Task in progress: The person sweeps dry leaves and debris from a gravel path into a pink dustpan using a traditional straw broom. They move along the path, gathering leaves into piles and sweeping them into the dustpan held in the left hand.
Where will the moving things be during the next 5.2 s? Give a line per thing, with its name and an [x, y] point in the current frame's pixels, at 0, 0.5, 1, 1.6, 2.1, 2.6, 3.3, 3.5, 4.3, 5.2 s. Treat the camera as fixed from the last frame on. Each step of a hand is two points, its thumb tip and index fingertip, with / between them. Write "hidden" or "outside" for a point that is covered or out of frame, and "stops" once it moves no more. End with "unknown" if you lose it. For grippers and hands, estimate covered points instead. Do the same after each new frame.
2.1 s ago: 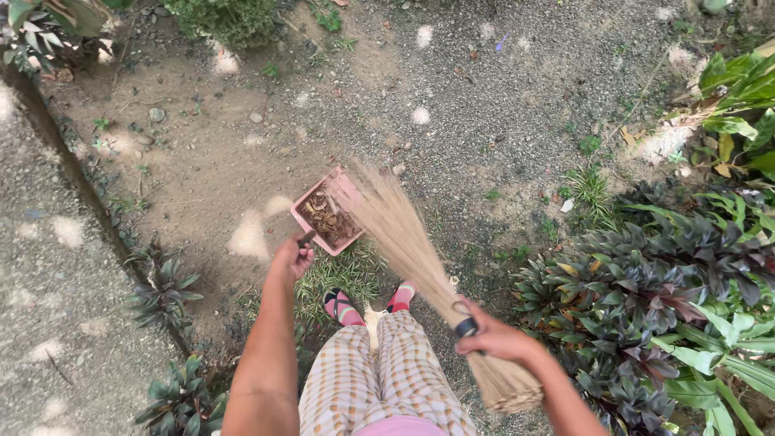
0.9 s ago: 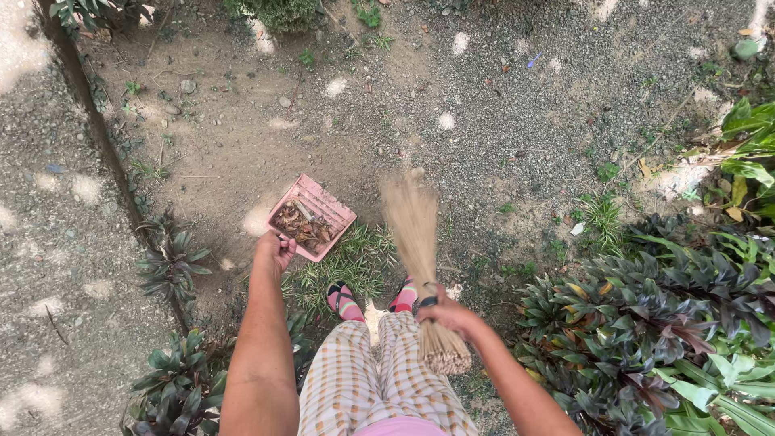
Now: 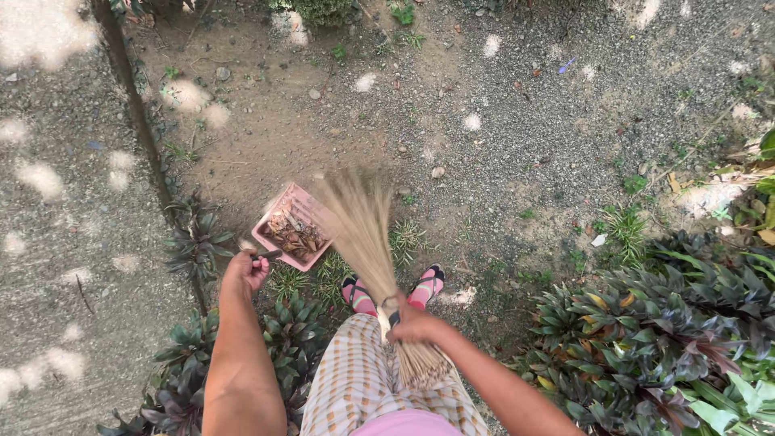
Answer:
pink dustpan with black handle: [294, 229] [289, 228] [292, 205] [378, 72] [416, 4] outside [436, 3] [444, 12] [441, 34] [442, 48]
straw broom: [375, 272] [400, 229] [426, 216] [518, 74] outside outside [555, 0] outside [589, 32] [614, 78]
left hand: [256, 245]/[258, 251] [249, 248]/[253, 253] [251, 230]/[255, 237] [338, 112]/[344, 119] [403, 46]/[405, 54] [411, 20]/[415, 24] [428, 32]/[431, 38] [429, 44]/[432, 49] [412, 55]/[415, 58] [412, 59]/[418, 63]
right hand: [390, 341]/[403, 289] [411, 299]/[427, 251] [456, 281]/[455, 241] [516, 113]/[518, 108] [540, 20]/outside outside [606, 42]/[582, 14] [662, 6]/outside [597, 76]/[604, 59] [599, 114]/[627, 98]

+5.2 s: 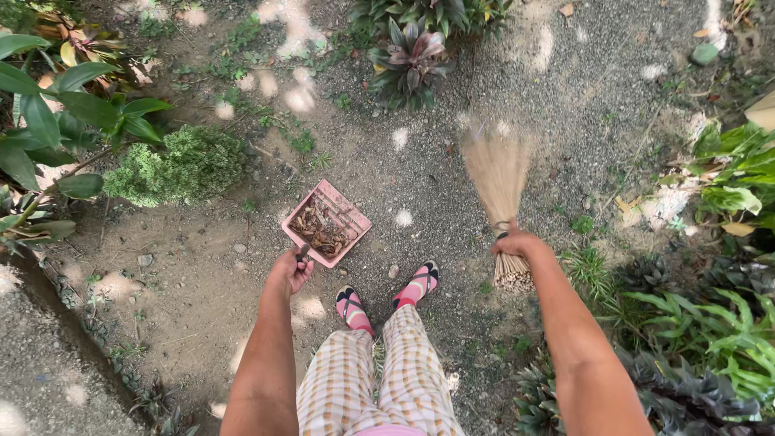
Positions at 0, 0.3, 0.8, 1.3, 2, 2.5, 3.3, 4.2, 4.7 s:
pink dustpan with black handle: [325, 225] [324, 224] [319, 225] [347, 214] [559, 136] [644, 98] outside [761, 148] outside
straw broom: [501, 206] [495, 248] [403, 275] [490, 265] [661, 230] [707, 286] [696, 331] [717, 343] [741, 310]
left hand: [297, 248]/[304, 251] [298, 248]/[304, 250] [307, 243]/[308, 249] [332, 233]/[330, 241] [489, 158]/[486, 166] [582, 106]/[577, 115] [710, 75]/[699, 87] [704, 131]/[693, 146] [713, 130]/[706, 142]
right hand: [495, 254]/[521, 217] [538, 316]/[533, 257] [420, 336]/[424, 293] [512, 338]/[520, 296] [635, 278]/[617, 279] [698, 273]/[680, 276] [693, 318]/[678, 317] [710, 369]/[687, 371] [723, 335]/[716, 331]

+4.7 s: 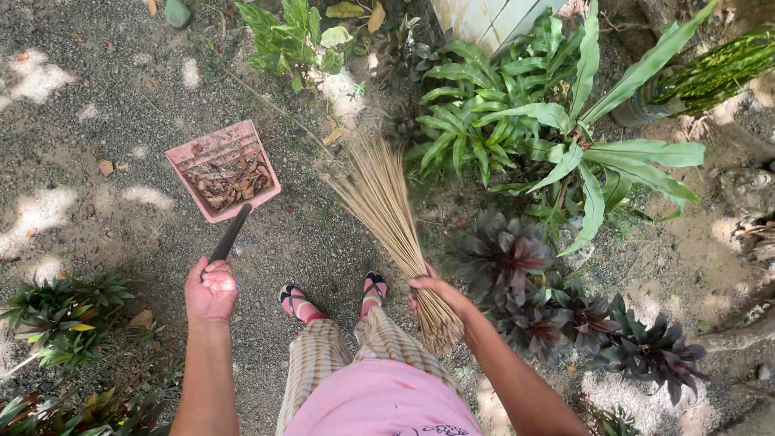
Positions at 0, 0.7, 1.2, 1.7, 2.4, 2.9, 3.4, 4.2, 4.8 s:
pink dustpan with black handle: [224, 173] [240, 167] [228, 170] [200, 173] [135, 142] [123, 141] [113, 145] [37, 133] [14, 61]
straw broom: [400, 240] [394, 224] [385, 208] [369, 200] [326, 164] [294, 170] [286, 169] [234, 134] [182, 58]
left hand: [202, 260]/[218, 256] [220, 251]/[229, 257] [214, 255]/[228, 253] [188, 252]/[198, 254] [122, 227]/[134, 230] [104, 225]/[120, 226] [98, 229]/[111, 231] [41, 212]/[50, 217] [19, 142]/[29, 144]
right hand: [415, 283]/[415, 270] [382, 252]/[384, 250] [382, 245]/[384, 240] [379, 231]/[384, 223] [313, 205]/[338, 186] [292, 215]/[322, 188] [288, 218]/[305, 202] [212, 157]/[234, 143] [182, 80]/[202, 83]

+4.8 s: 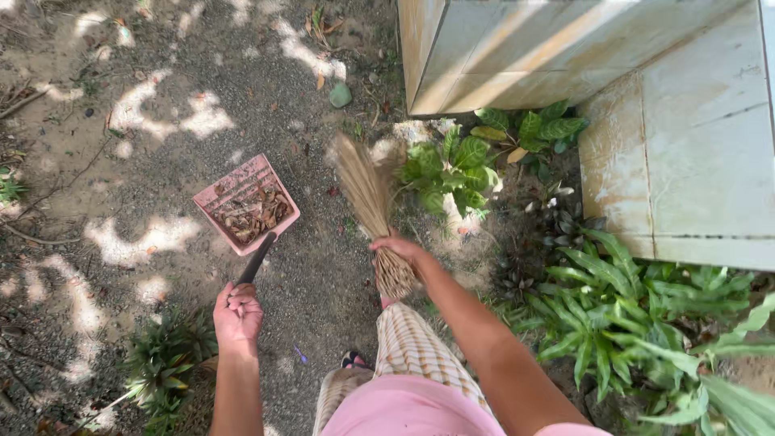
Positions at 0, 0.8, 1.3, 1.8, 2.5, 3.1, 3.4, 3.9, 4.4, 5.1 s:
pink dustpan with black handle: [248, 207] [241, 168] [227, 169] [182, 170] [128, 192] [44, 226] outside outside outside outside
straw broom: [373, 218] [398, 162] [374, 180] [324, 202] [295, 260] [236, 297] [194, 260] [107, 355] [77, 322] [39, 307]
left hand: [230, 285]/[236, 287] [231, 253]/[243, 251] [224, 254]/[235, 253] [196, 248]/[204, 249] [147, 254]/[158, 255] [89, 286]/[101, 289] [21, 325]/[35, 321] outside outside outside
right hand: [371, 248]/[377, 236] [394, 203]/[420, 179] [368, 217]/[385, 200] [330, 246]/[338, 232] [304, 291]/[312, 263] [246, 320]/[252, 304] [212, 251]/[215, 259] [114, 348]/[118, 362] [94, 325]/[109, 334] [37, 315]/[67, 322]

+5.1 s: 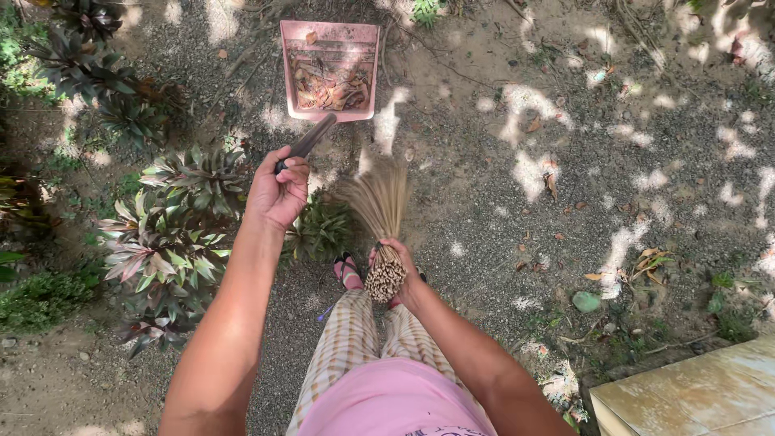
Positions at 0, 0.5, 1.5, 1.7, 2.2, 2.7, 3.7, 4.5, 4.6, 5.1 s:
pink dustpan with black handle: [329, 74] [273, 36] outside outside outside outside outside [233, 11] [242, 19] [306, 36]
straw broom: [384, 228] [375, 200] [354, 118] [344, 84] [448, 39] [463, 10] [386, 66] [448, 133] [450, 144] [487, 188]
left hand: [283, 148]/[288, 159] [224, 103]/[236, 111] [128, 66]/[140, 76] [148, 51]/[158, 61] [208, 22]/[216, 32] [244, 13]/[262, 21] [214, 32]/[224, 42] [189, 75]/[194, 84] [201, 78]/[205, 88] [262, 94]/[263, 105]
right hand: [381, 236]/[373, 248] [385, 211]/[379, 218] [347, 118]/[344, 128] [332, 96]/[331, 104] [427, 49]/[427, 57] [482, 15]/[476, 22] [390, 74]/[382, 80] [458, 144]/[448, 151] [448, 155]/[446, 159] [504, 200]/[497, 208]

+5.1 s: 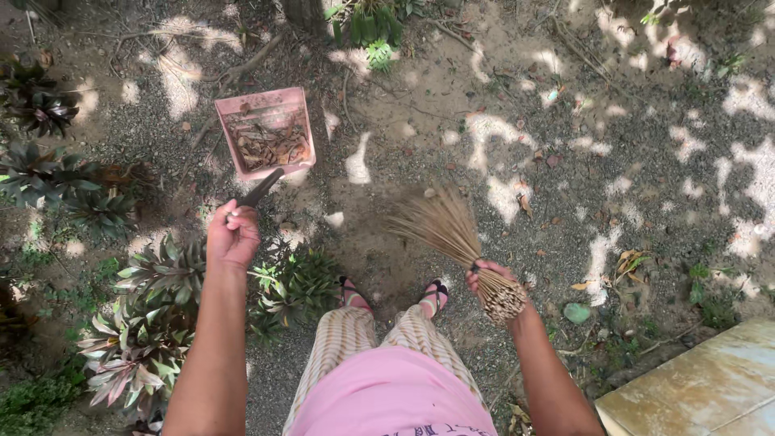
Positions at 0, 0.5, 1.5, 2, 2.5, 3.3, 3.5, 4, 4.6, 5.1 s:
pink dustpan with black handle: [266, 136] [351, 161] [379, 167] [430, 129] [469, 17] outside outside outside outside outside
straw broom: [463, 248] [483, 232] [548, 207] [619, 221] [532, 134] [589, 51] outside outside outside outside
left hand: [230, 198]/[233, 206] [328, 216]/[329, 224] [353, 235]/[357, 239] [388, 182]/[388, 188] [419, 72]/[423, 75] [426, 27]/[428, 32] [440, 19]/[439, 26] [451, 14]/[452, 21] outside/[459, 1] outside/[455, 3]
right hand: [480, 259]/[475, 267] [504, 239]/[495, 246] [544, 222]/[536, 227] [607, 237]/[599, 237] [552, 150]/[542, 154] [581, 61]/[572, 67] [544, 10]/[534, 20] outside outside outside

